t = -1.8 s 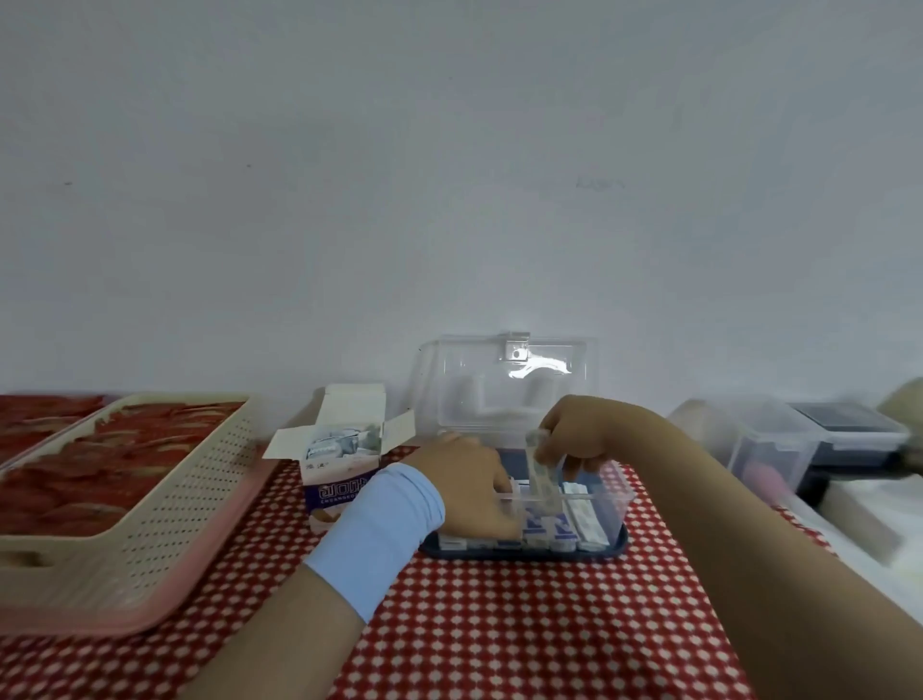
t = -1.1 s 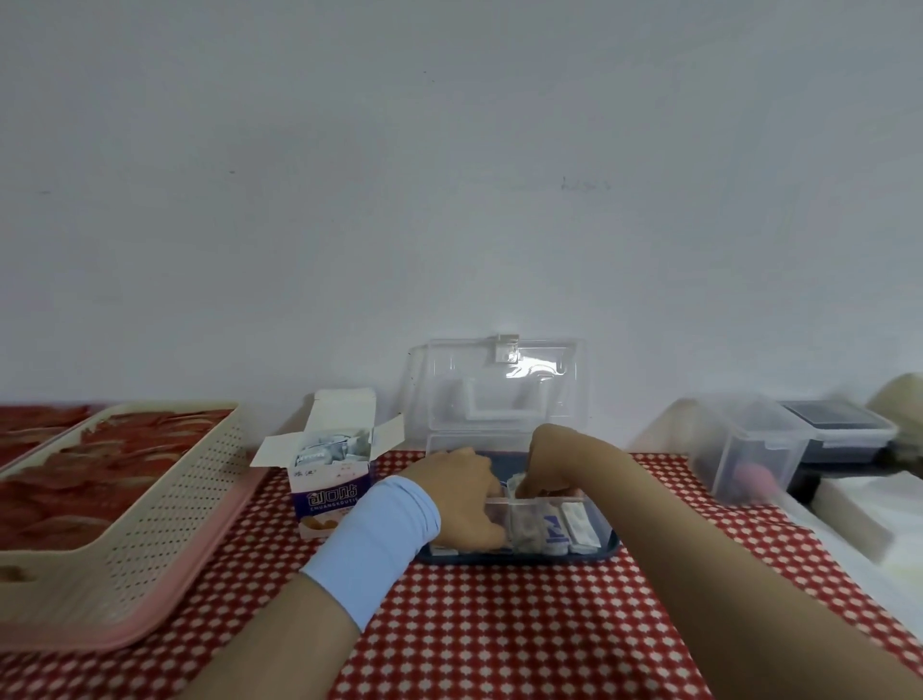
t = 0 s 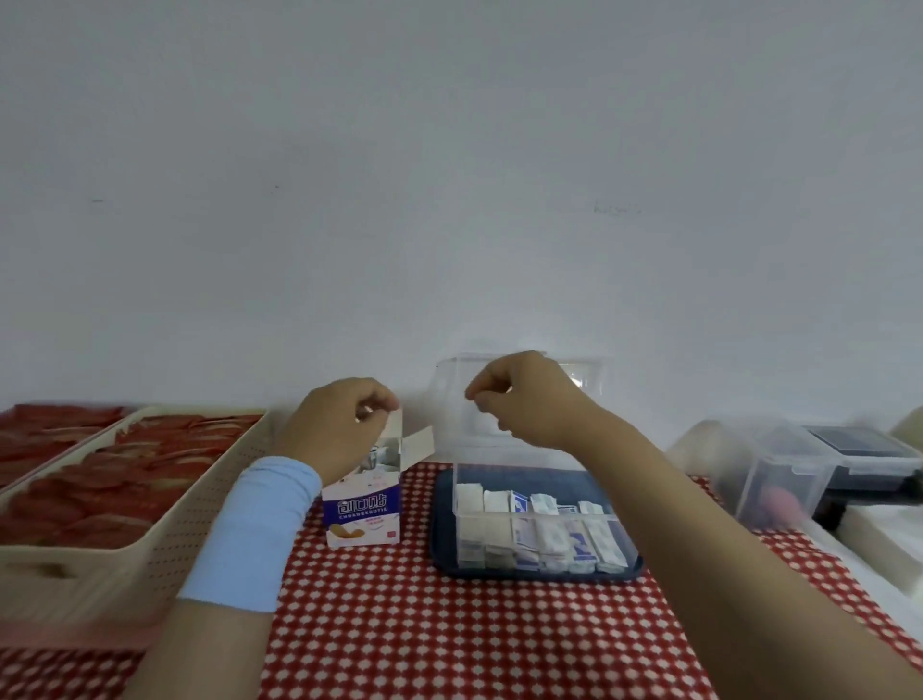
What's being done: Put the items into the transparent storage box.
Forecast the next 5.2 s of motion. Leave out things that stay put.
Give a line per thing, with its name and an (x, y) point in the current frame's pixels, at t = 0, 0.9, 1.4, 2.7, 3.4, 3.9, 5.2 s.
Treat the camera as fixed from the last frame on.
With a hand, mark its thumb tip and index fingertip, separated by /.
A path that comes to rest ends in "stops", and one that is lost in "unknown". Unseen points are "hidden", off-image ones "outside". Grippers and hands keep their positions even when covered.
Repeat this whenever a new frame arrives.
small stack of wrapped bandages: hidden hidden (328, 444) (310, 410) (322, 411) (328, 445) (366, 433)
left hand: (384, 405)/(403, 404) (318, 446)/(343, 431) (345, 435)/(351, 431) (343, 387)/(369, 393) (351, 402)/(374, 412) (353, 438)/(376, 437) (389, 428)/(408, 432)
right hand: (485, 392)/(467, 397) (322, 459)/(329, 455) (355, 423)/(355, 426) (336, 417)/(357, 379) (319, 473)/(356, 423) (369, 420)/(360, 422) (402, 407)/(386, 402)

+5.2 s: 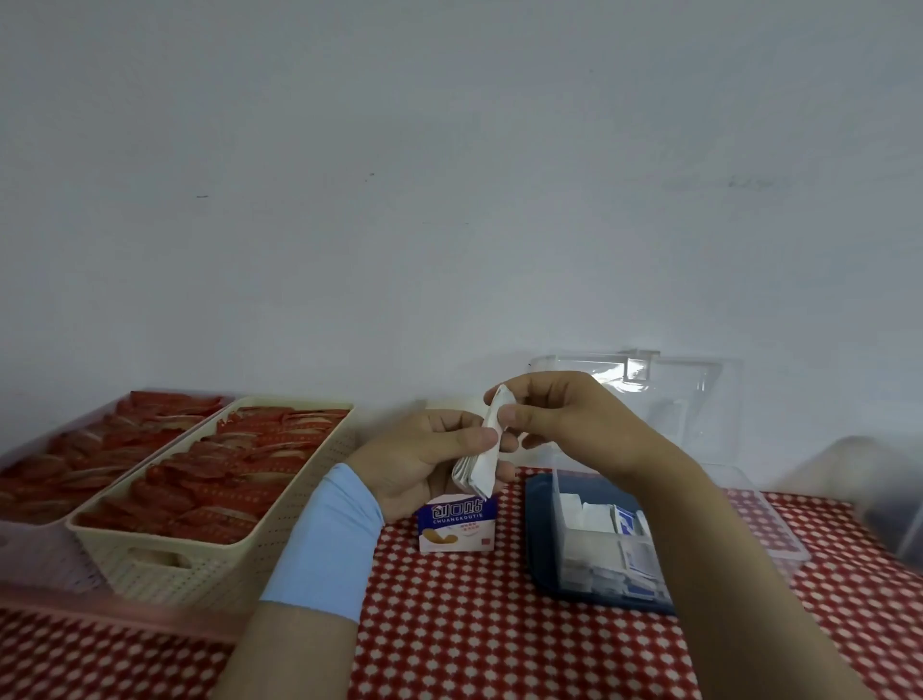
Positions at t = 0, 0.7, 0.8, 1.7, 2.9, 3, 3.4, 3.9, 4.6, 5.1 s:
small stack of wrapped bandages: (485, 443) (676, 457) (687, 461) (695, 552) (720, 560) (724, 563) (709, 565) (701, 550) stops
left hand: (495, 434)/(510, 437) (669, 471)/(669, 466) (682, 477)/(682, 472) (692, 602)/(657, 553) (712, 596)/(718, 539) (715, 604)/(708, 554) (715, 610)/(694, 569) (632, 455)/(641, 427) (437, 446)/(447, 438) (446, 452)/(454, 445)
right hand: (505, 410)/(487, 405) (699, 432)/(692, 437) (711, 434)/(705, 442) (705, 522)/(697, 516) (720, 510)/(722, 509) (724, 507)/(739, 515) (703, 513)/(711, 524) (673, 396)/(659, 404) (457, 453)/(448, 454) (460, 446)/(449, 451)

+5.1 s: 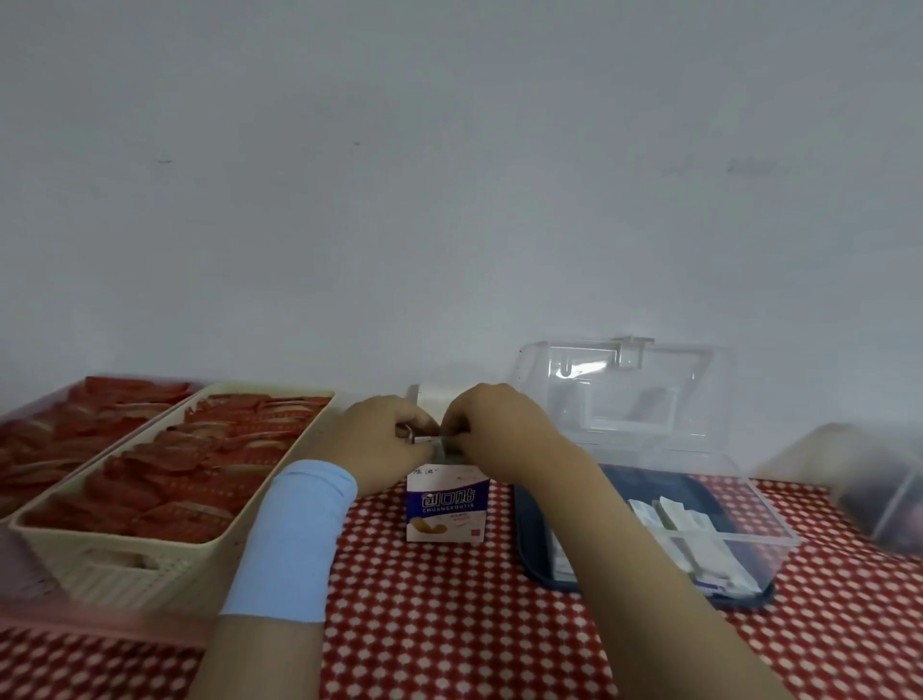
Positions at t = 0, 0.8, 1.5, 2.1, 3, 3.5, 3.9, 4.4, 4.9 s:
small stack of wrapped bandages: hidden (440, 412) (466, 401) (440, 416) (433, 400) (416, 384) (399, 388) (421, 400) (440, 405)
left hand: (437, 441)/(445, 434) (399, 388)/(403, 397) (409, 397)/(405, 410) (454, 399)/(455, 383) (437, 379)/(443, 374) (431, 375)/(420, 375) (420, 379)/(406, 389) (433, 390)/(436, 405) (459, 378)/(465, 386)
right hand: (451, 435)/(440, 440) (501, 386)/(475, 363) (513, 346)/(490, 331) (454, 379)/(447, 338) (435, 388)/(418, 421) (427, 402)/(410, 405) (422, 398)/(425, 391) (396, 479)/(415, 418) (411, 471)/(451, 432)

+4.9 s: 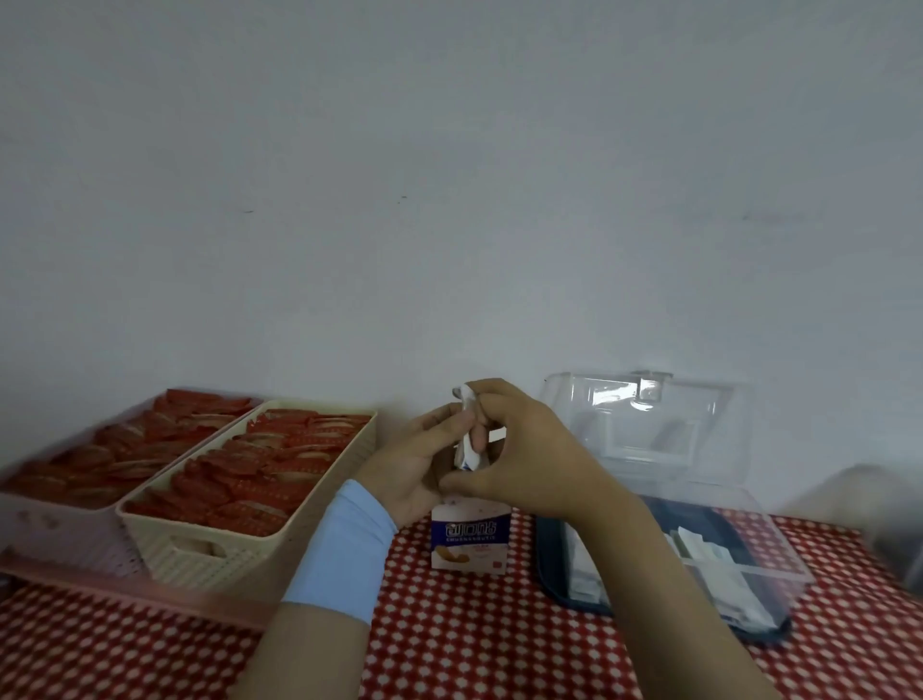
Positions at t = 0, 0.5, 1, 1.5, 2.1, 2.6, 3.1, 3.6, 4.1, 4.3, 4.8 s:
small stack of wrapped bandages: (467, 429) (555, 471) (687, 472) (750, 531) (742, 582) stops
left hand: (485, 406)/(491, 412) (557, 454)/(576, 451) (675, 463)/(671, 458) (772, 597)/(722, 580) (737, 614)/(705, 596) (743, 605)/(721, 564) (642, 433)/(657, 434) (486, 454)/(492, 447) (458, 459)/(464, 457) (457, 461)/(469, 464) (440, 460)/(456, 441)
right hand: (441, 485)/(477, 453) (567, 436)/(556, 441) (699, 438)/(691, 443) (748, 491)/(743, 491) (720, 547)/(728, 526) (737, 516)/(730, 520) (735, 442)/(710, 447) (521, 432)/(503, 433) (481, 471)/(491, 456) (482, 471)/(486, 467) (446, 478)/(442, 479)

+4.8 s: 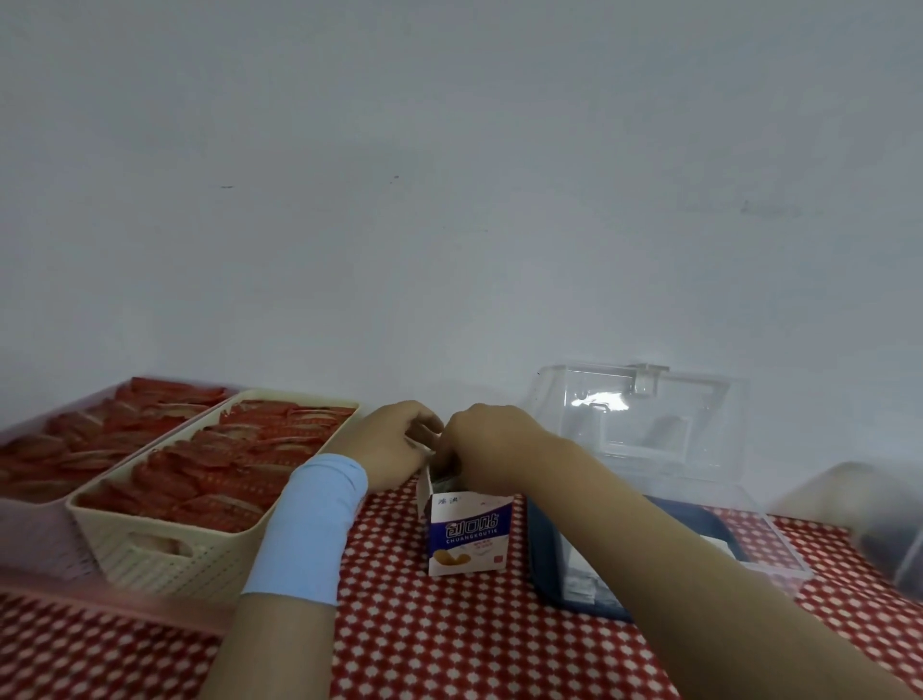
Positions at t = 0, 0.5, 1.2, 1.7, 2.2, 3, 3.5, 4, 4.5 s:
blue and white cardboard bandage box: (469, 528) (506, 535) stops
small stack of wrapped bandages: hidden (468, 448) (522, 435) (554, 426) (569, 461) (590, 467) (637, 511) (635, 556) (661, 565)
left hand: (428, 453)/(446, 434) (473, 439)/(465, 433) (536, 416)/(559, 418) (575, 412)/(592, 415) (595, 440)/(611, 444) (614, 467)/(623, 470) (642, 518)/(637, 526) (646, 569)/(628, 545) (657, 579)/(630, 578)
right hand: (436, 472)/(430, 473) (476, 424)/(474, 429) (544, 401)/(531, 402) (548, 485)/(574, 440) (597, 420)/(578, 397) (621, 439)/(610, 443) (650, 486)/(652, 495) (640, 520)/(651, 528) (667, 496)/(649, 493)

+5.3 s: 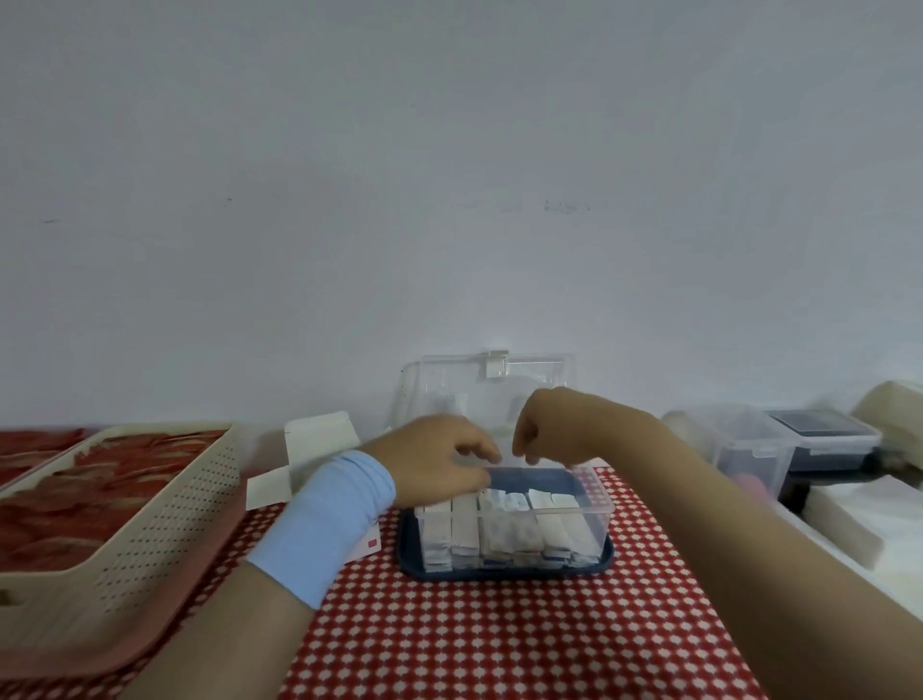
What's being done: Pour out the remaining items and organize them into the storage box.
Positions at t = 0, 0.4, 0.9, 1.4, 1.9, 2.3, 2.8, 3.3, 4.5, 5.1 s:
blue and white cardboard bandage box: (361, 534) (361, 534) (321, 513) (335, 474) (362, 519) (372, 516) (344, 476) (331, 493) (313, 529) (318, 523)
loose bunch of wrapped bandages: hidden hidden (338, 467) (357, 473) (416, 531) (410, 668) stops
left hand: (489, 470)/(504, 461) (335, 485)/(316, 447) (320, 517)/(302, 431) (331, 511)/(337, 387) (357, 538)/(396, 458) (346, 524)/(418, 454) (311, 482)/(393, 418) (320, 530)/(357, 422) (277, 459)/(291, 455) (294, 487)/(301, 453)
right hand: (529, 451)/(518, 455) (390, 426)/(373, 419) (352, 456)/(346, 458) (348, 475)/(345, 454) (434, 578)/(468, 568) (421, 533)/(447, 483) (395, 508)/(378, 484) (382, 477)/(374, 463) (336, 442)/(341, 481) (335, 469)/(331, 437)

